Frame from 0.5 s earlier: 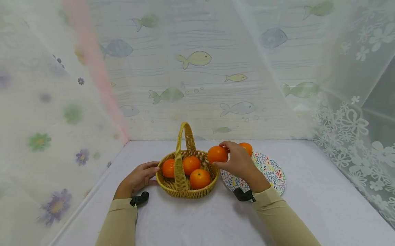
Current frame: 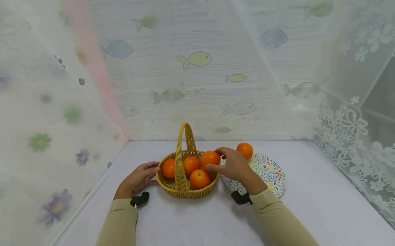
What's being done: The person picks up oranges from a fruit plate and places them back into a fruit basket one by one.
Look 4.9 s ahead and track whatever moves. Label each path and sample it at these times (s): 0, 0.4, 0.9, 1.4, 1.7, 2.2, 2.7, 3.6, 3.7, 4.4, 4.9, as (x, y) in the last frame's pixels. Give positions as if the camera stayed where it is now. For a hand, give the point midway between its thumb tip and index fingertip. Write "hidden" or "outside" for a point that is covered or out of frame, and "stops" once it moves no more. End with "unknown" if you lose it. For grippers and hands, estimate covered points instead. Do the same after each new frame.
orange: (210, 161) (207, 166) (207, 168) (206, 173) stops
right hand: (209, 160) (207, 164) (207, 166) (207, 166) (208, 166) (211, 161) (225, 150) (240, 151) (240, 151) (242, 150) (241, 144)

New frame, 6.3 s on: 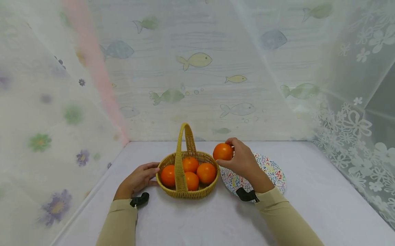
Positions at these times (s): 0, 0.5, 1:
orange: (223, 153) (216, 157) (205, 158)
right hand: (219, 153) (212, 157) (203, 158)

